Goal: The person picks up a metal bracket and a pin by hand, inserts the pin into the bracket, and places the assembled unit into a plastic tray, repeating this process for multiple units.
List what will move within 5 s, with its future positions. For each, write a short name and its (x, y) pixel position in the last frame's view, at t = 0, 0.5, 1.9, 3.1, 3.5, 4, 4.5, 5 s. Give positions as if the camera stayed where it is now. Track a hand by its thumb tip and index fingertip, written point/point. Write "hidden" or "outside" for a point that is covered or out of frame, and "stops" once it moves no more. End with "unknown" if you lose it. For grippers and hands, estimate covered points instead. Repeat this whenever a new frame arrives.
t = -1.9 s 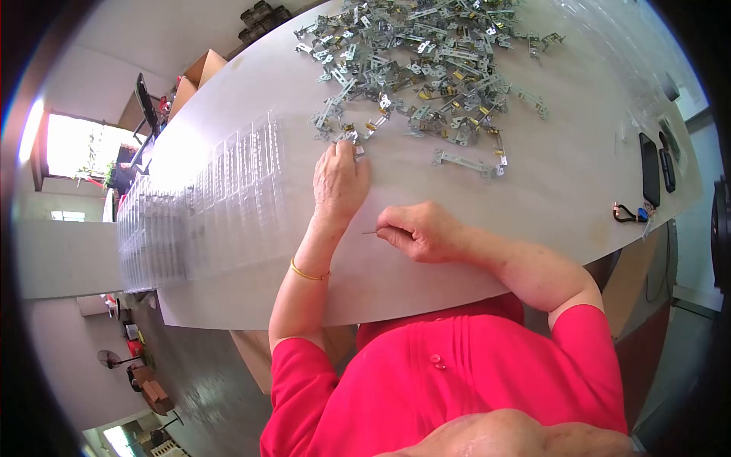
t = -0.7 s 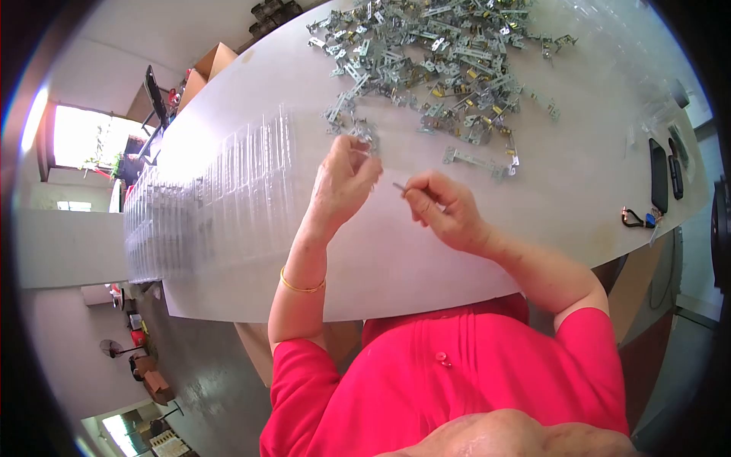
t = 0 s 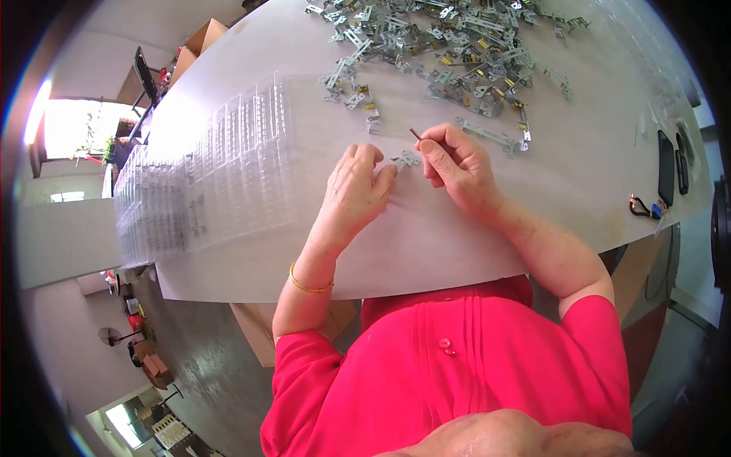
thin metal pin: (416, 135) (413, 133) (403, 147) (407, 145) (407, 145) (403, 149) (409, 150) (403, 163)
silver metal bracket with brass clip: (396, 163) (383, 149) (388, 155) (378, 158) (378, 156) (393, 159) (410, 177) (387, 178)
left hand: (391, 167)/(377, 158) (381, 149)/(384, 149) (384, 156)/(386, 152) (372, 150)/(381, 149) (371, 149)/(379, 147) (386, 159)/(390, 153) (402, 175)/(408, 171) (387, 159)/(396, 162)
right hand: (423, 146)/(421, 150) (423, 143)/(421, 146) (412, 156)/(415, 153) (415, 155)/(417, 157) (414, 153)/(415, 154) (416, 152)/(413, 150) (418, 154)/(414, 164) (412, 167)/(410, 161)

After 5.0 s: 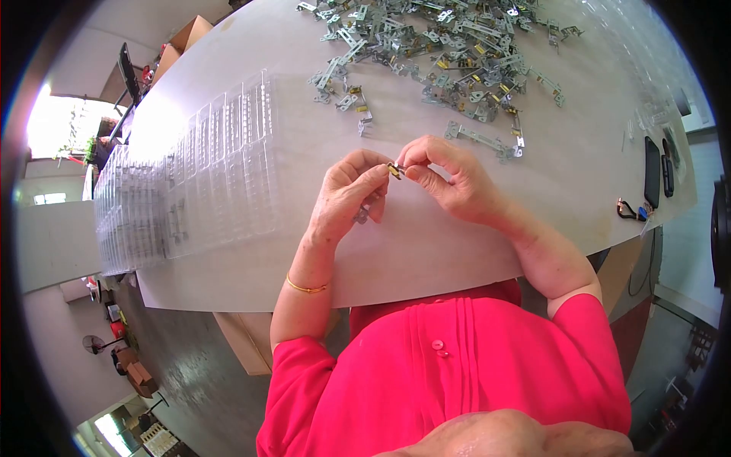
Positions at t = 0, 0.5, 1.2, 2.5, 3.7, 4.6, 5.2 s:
thin metal pin: (401, 168) (425, 126) (399, 159) (402, 150) (412, 145) (408, 140) (402, 156)
silver metal bracket with brass clip: (383, 183) (385, 153) (381, 164) (371, 161) (399, 177) (386, 143) (392, 154)
left hand: (382, 164)/(391, 167) (370, 158)/(388, 141) (380, 161)/(391, 168) (368, 153)/(382, 165) (404, 185)/(396, 180) (388, 169)/(387, 145) (398, 177)/(387, 143)
right hand: (410, 172)/(408, 166) (432, 134)/(423, 136) (410, 171)/(412, 169) (411, 161)/(413, 160) (416, 155)/(413, 149) (424, 148)/(424, 144) (416, 164)/(414, 158)

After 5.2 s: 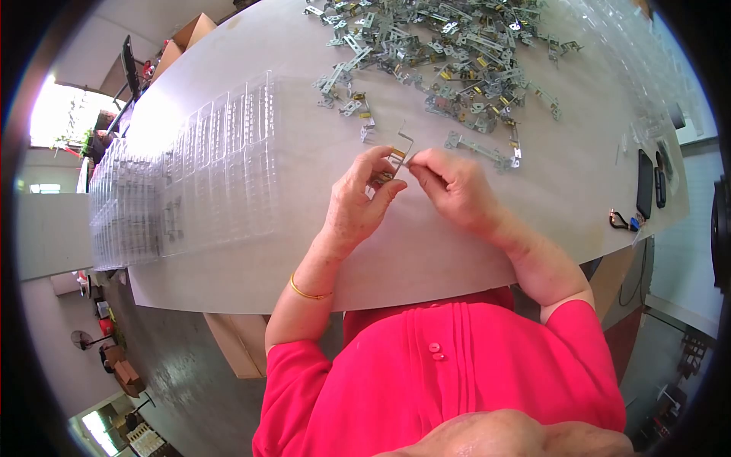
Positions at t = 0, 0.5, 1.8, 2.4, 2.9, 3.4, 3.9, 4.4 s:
thin metal pin: (404, 163) (420, 142) (393, 179) (394, 174) (396, 175) (386, 185) (381, 214) (384, 212)
silver metal bracket with brass clip: (397, 160) (408, 167) (185, 161) (165, 157) (172, 151) stops
left hand: (399, 183)/(391, 150) (395, 182)/(402, 170) (179, 157)/(183, 154) (164, 160)/(163, 165) (173, 160)/(169, 163) (171, 132)/(171, 134) (372, 127)/(349, 121) (368, 120)/(352, 129)
right hand: (418, 171)/(416, 165) (430, 146)/(427, 143) (402, 182)/(399, 181) (402, 176)/(399, 177) (403, 177)/(401, 176) (399, 185)/(396, 180) (396, 216)/(394, 210) (398, 216)/(396, 208)

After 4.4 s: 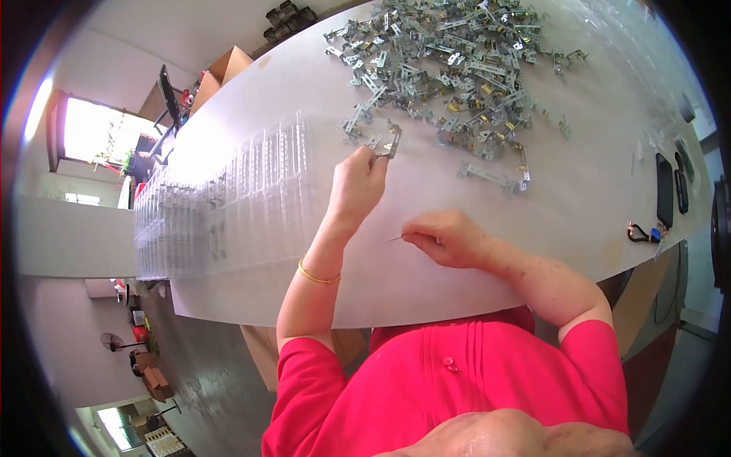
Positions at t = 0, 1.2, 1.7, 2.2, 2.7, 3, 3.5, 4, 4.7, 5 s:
thin metal pin: (397, 238) (387, 165) (367, 164) (372, 165) (370, 167) (368, 169) (379, 153) (371, 163) (368, 168) (375, 171)
silver metal bracket with brass clip: (388, 144) (363, 181) (351, 176) (354, 176) (363, 174) (360, 178) (359, 175) (348, 176) (367, 177) (369, 185)
left hand: (382, 156)/(370, 164) (360, 172)/(367, 169) (349, 169)/(359, 169) (352, 170)/(361, 168) (363, 177)/(365, 171) (368, 178)/(367, 171) (356, 174)/(366, 170) (345, 171)/(355, 166) (366, 181)/(359, 172) (370, 183)/(365, 179)
right hand: (410, 241)/(408, 234) (395, 174)/(395, 177) (376, 171)/(376, 171) (381, 171)/(382, 170) (384, 170)/(377, 163) (377, 175)/(375, 170) (383, 163)/(383, 161) (379, 171)/(382, 169) (384, 175)/(374, 172) (382, 171)/(377, 178)

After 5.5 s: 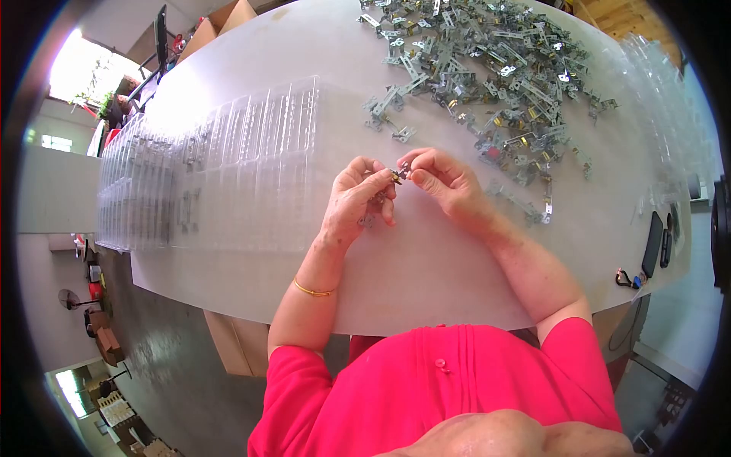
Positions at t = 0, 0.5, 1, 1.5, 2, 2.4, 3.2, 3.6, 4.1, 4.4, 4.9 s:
thin metal pin: (409, 170) (428, 139) (412, 155) (401, 164) (400, 171) (420, 150) (402, 166) (406, 170) (405, 163) (420, 149) (423, 144)
silver metal bracket with brass clip: (385, 189) (398, 158) (382, 170) (385, 168) (389, 175) (396, 174) (396, 173) (403, 185) (394, 180) (404, 177) (400, 159)
left hand: (386, 169)/(384, 172) (372, 162)/(382, 145) (378, 163)/(387, 152) (381, 164)/(383, 160) (396, 178)/(389, 168) (396, 176)/(392, 169) (394, 176)/(388, 164) (406, 190)/(392, 155) (397, 184)/(384, 148) (398, 187)/(394, 157) (395, 178)/(398, 151)
right hand: (417, 173)/(410, 174) (436, 147)/(427, 149) (419, 166)/(414, 169) (409, 175)/(409, 176) (407, 179)/(407, 173) (423, 164)/(423, 163) (415, 170)/(411, 169) (415, 175)/(405, 173) (413, 170)/(407, 170) (425, 155)/(419, 155) (427, 154)/(425, 148)

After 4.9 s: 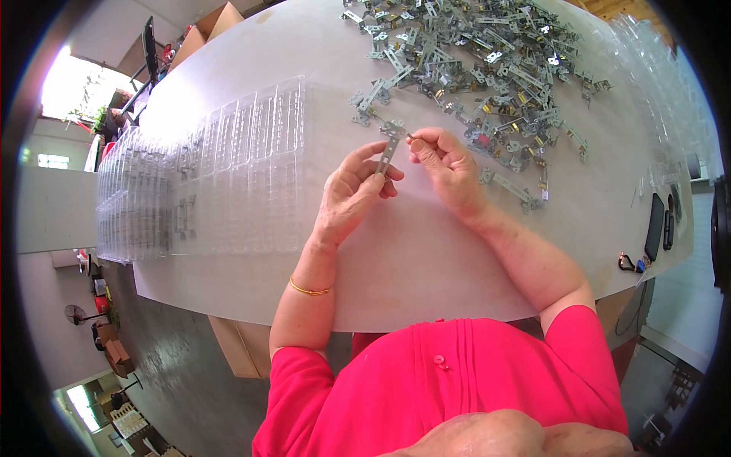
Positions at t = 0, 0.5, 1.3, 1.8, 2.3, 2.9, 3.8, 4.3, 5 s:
thin metal pin: (410, 136) (393, 151) stops
silver metal bracket with brass clip: (387, 153) (382, 154) (389, 157) (352, 145) (343, 150) (334, 152) (255, 154) (182, 211) (194, 205)
left hand: (383, 172)/(385, 145) (380, 171)/(378, 136) (380, 175)/(386, 140) (354, 162)/(345, 141) (348, 160)/(338, 151) (338, 164)/(327, 151) (256, 168)/(249, 160) (183, 218)/(177, 214) (198, 210)/(191, 206)
right hand: (414, 146)/(412, 140) (407, 164)/(403, 158) stops

